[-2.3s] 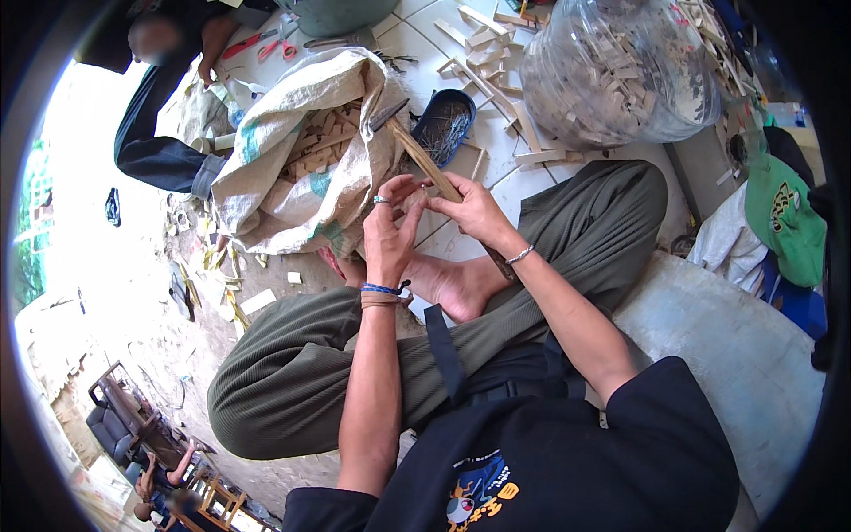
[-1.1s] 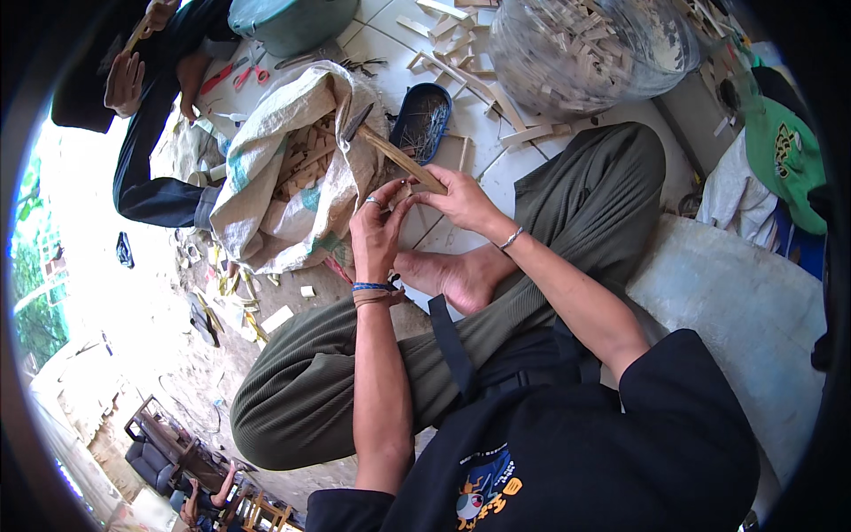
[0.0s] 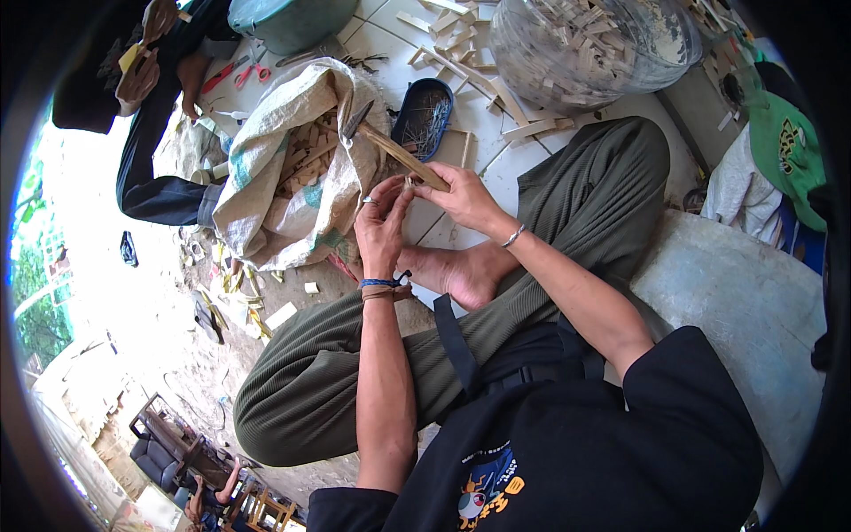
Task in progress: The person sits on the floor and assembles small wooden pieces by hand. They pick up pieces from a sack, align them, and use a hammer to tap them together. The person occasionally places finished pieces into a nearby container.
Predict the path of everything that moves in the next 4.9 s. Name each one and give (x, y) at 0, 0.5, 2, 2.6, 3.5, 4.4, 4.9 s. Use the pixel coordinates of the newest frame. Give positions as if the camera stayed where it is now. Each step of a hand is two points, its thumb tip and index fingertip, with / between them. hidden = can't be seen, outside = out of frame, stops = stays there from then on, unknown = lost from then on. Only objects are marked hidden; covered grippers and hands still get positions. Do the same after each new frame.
wooden-handled hammer: (398, 154) (398, 155) (431, 139) (488, 200) (447, 142) (452, 148) (487, 144)
small notched wooden piece: (404, 185) (406, 184) (423, 194) (447, 199) stops
left hand: (408, 193)/(401, 178) (408, 194)/(402, 179) (434, 196)/(419, 179) (451, 202)/(439, 193) stops
right hand: (416, 189)/(414, 174) (417, 190)/(414, 174) (448, 183)/(445, 162) (526, 234)/(507, 196) (445, 177)/(451, 176) (448, 187)/(456, 181) (508, 184)/(499, 150)

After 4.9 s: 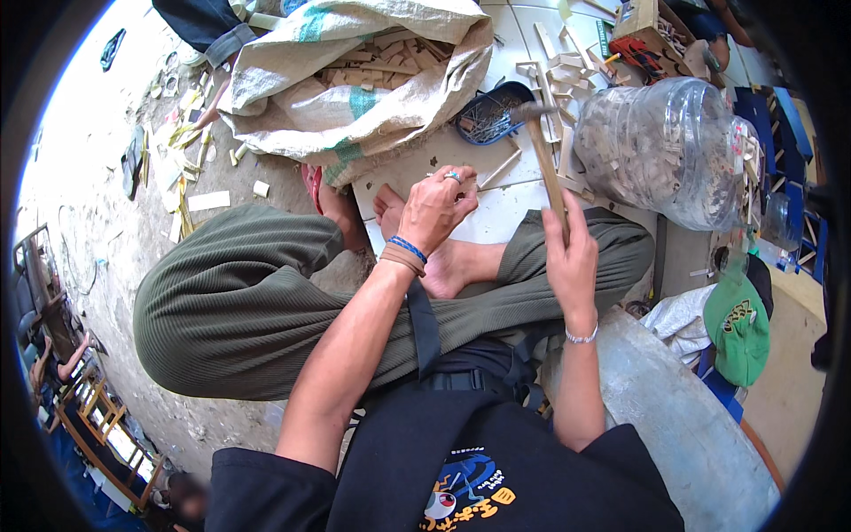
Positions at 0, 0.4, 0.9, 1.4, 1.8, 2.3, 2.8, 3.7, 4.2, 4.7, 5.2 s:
wooden-handled hammer: (548, 173) (522, 212) (507, 215) (519, 208) (528, 198) (550, 150) (520, 174) (532, 184) (540, 173) (526, 167) (525, 167)
small notched wooden piece: (469, 189) (471, 191) (467, 187) (468, 188) (467, 185) (501, 194) (476, 243) (479, 248) (484, 225) (471, 216) (470, 218)
thin notched wooden strip: hidden hidden hidden hidden hidden (538, 205) (505, 262) (507, 275) (505, 262) (500, 254) (508, 251)
left hand: (473, 195)/(471, 175) (473, 195)/(472, 174) (474, 195)/(472, 172) (474, 193)/(472, 172) (472, 191)/(471, 170) (508, 209)/(514, 177) (482, 261)/(499, 223) (480, 265)/(502, 227) (477, 239)/(500, 204) (470, 228)/(485, 196) (481, 231)/(490, 203)
right hand: (541, 213)/(552, 183) (532, 258)/(537, 221) (529, 257)/(531, 221) (532, 250)/(535, 212) (532, 241)/(545, 202) (517, 222)/(528, 189) (508, 253)/(492, 247) (511, 259)/(490, 260) (512, 249)/(496, 251) (505, 241)/(491, 246) (508, 245)/(497, 244)

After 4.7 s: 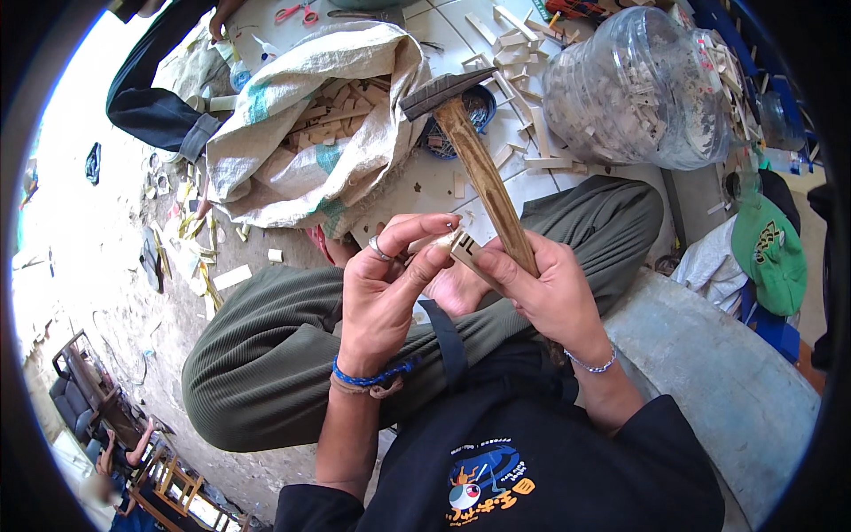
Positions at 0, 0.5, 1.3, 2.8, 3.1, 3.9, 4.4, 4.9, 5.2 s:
wooden-handled hammer: (484, 176) (485, 175) (465, 222) (468, 200) (452, 223) (476, 193) (494, 261) (494, 288) (502, 334)
small notched wooden piece: (443, 243) (443, 245) (456, 293) (444, 261) (448, 258) (403, 245) (347, 295) (362, 294) (385, 346)
thin notched wooden strip: (481, 270) (491, 266) (463, 296) (424, 271) (422, 268) (415, 276) (381, 310) (381, 322) (382, 380)
left hand: (441, 257)/(448, 221) (451, 258)/(454, 226) (444, 291)/(447, 280) (426, 261)/(429, 250) (425, 254)/(429, 245) (423, 246)/(414, 216) (348, 307)/(340, 276) (359, 310)/(361, 282) (371, 356)/(386, 329)
right hand: (482, 257)/(476, 262) (489, 258)/(483, 257) (485, 302)/(479, 300) (478, 267)/(484, 261) (479, 273)/(487, 253) (496, 264)/(483, 246) (547, 294)/(539, 250) (551, 322)/(541, 270) (540, 376)/(547, 327)

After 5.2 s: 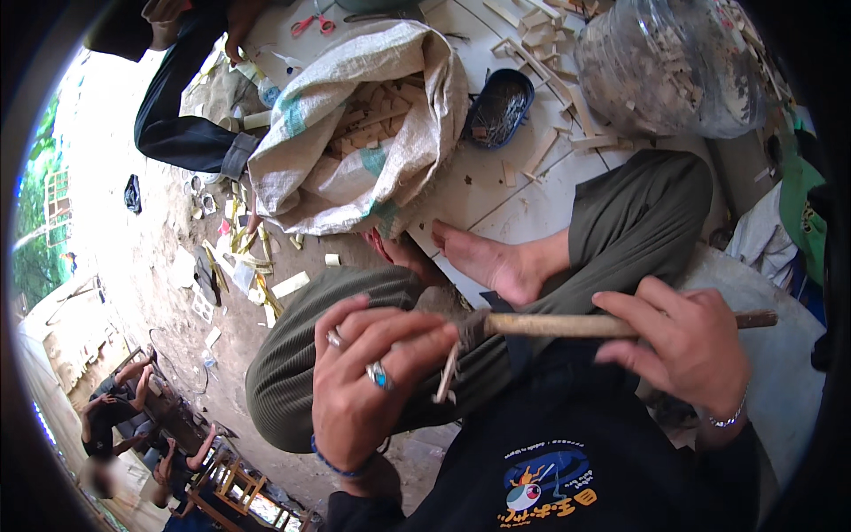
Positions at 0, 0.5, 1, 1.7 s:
wooden-handled hammer: (565, 325) (585, 412) (589, 289) (638, 282)
small notched wooden piece: (449, 346) (411, 379) (434, 365) (405, 376)
thin notched wooden strip: (447, 375) (509, 289) (565, 198) (565, 198)
left hand: (436, 356)/(450, 329) (430, 420)/(469, 402) (438, 382)/(461, 342) (435, 380)/(413, 353)
right hand: (603, 366)/(609, 315) (594, 441)/(624, 424) (614, 324)/(617, 299) (602, 192)/(600, 183)

